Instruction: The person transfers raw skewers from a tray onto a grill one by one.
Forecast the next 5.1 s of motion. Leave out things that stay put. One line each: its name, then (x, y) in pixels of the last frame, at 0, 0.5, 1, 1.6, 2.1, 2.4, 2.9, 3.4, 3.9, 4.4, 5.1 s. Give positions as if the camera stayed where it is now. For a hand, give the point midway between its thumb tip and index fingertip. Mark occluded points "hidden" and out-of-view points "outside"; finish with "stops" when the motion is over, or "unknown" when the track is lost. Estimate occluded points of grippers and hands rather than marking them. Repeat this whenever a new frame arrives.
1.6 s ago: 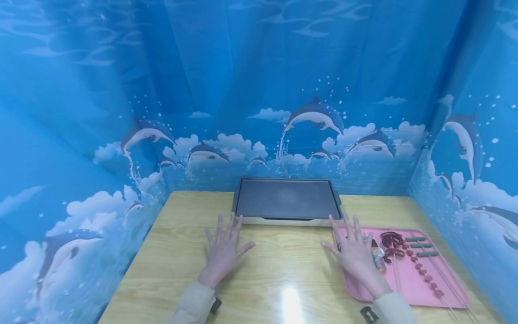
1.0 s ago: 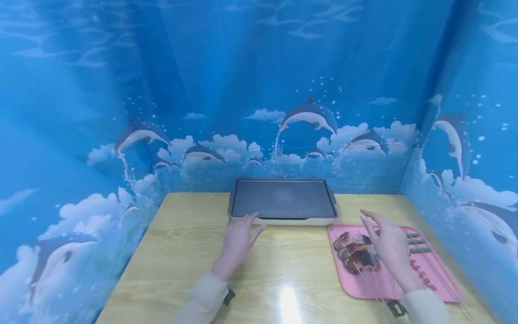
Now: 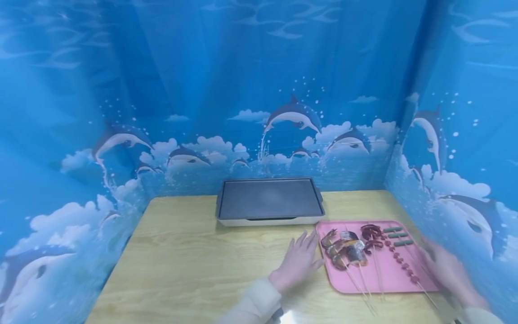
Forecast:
pink tray: (376, 257) (376, 256) (376, 257) (368, 256) (355, 258) (348, 258) (339, 259) (329, 259) (320, 260) (310, 261) (294, 261)
left hand: (321, 247) (331, 263) unknown
right hand: (421, 241) (415, 251) (415, 251) (408, 253) (397, 253) (389, 254) (380, 257) unknown

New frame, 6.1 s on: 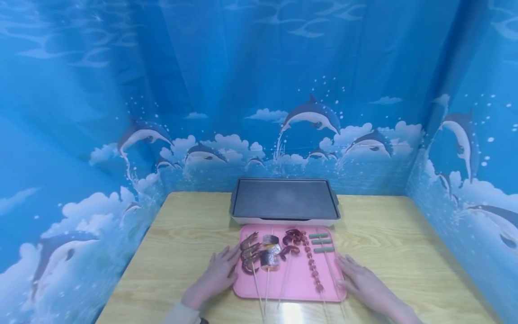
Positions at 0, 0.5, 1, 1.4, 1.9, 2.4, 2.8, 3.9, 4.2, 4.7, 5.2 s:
shrimp skewer: (251, 259) (251, 259) (251, 259) (250, 260) (249, 262) (244, 239) (246, 205) stops
left hand: (239, 263) (238, 258) (244, 270) (257, 284) (252, 280) (246, 261) (247, 226) (243, 218) (241, 216) (245, 223) (261, 269)

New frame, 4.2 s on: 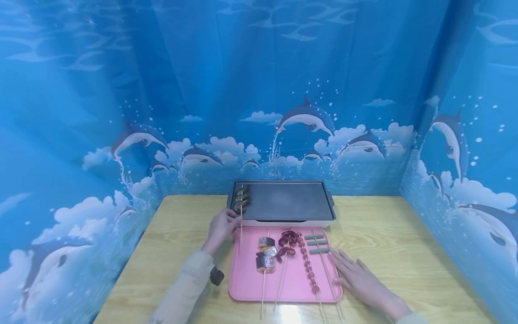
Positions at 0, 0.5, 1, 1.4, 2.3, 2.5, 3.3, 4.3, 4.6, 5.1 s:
fish chunk skewer: (265, 260) (265, 260) (265, 260) (266, 260) (263, 257) (263, 246) (263, 204) stops
left hand: (237, 218) (241, 225) (258, 271) (265, 284) (262, 284) (261, 272) (264, 223) (261, 220) (259, 215) (269, 226)

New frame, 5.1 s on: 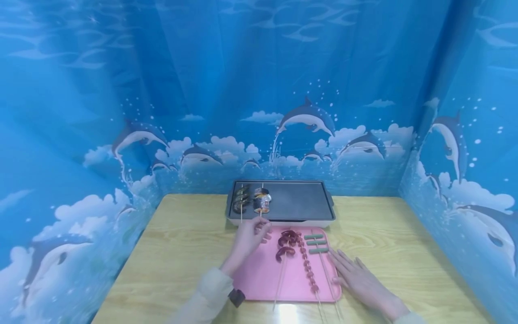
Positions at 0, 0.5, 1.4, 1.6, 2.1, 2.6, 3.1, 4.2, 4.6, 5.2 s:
dark red octopus tentacle skewer: (287, 248) (287, 248) (286, 251) (286, 248) (287, 231) (285, 200) stops
left hand: (269, 226) (278, 273) (283, 282) (283, 281) (284, 265) (286, 230) (285, 219) (276, 218) (260, 209) (231, 229)

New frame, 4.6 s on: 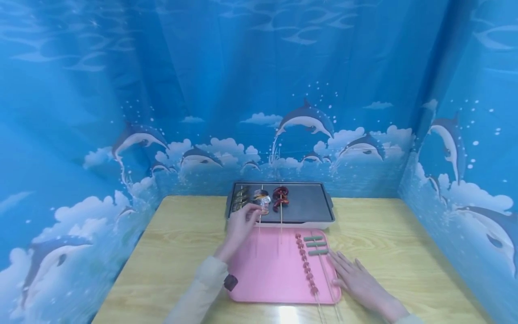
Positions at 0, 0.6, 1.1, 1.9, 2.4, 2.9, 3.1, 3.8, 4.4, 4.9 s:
small red sausage skewer: (307, 269) (307, 269) (307, 269) (307, 269) (306, 269) (308, 268) (309, 268) (314, 241) (303, 212) (297, 209)
left hand: (259, 210) (231, 230) (237, 252) unknown

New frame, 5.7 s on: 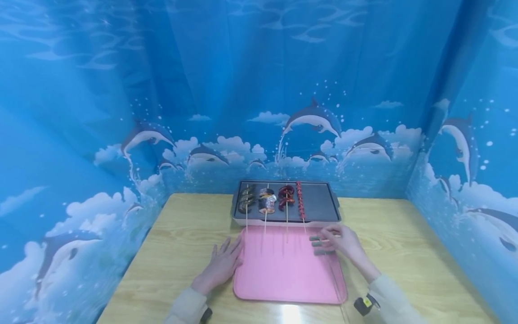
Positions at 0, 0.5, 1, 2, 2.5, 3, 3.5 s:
green vegetable skewer: (325, 252) (325, 252) (323, 251) (328, 219) (320, 198) (315, 199) (315, 199)
right hand: (321, 233) (333, 266) (330, 279) (333, 246) (325, 220) (319, 217) unknown

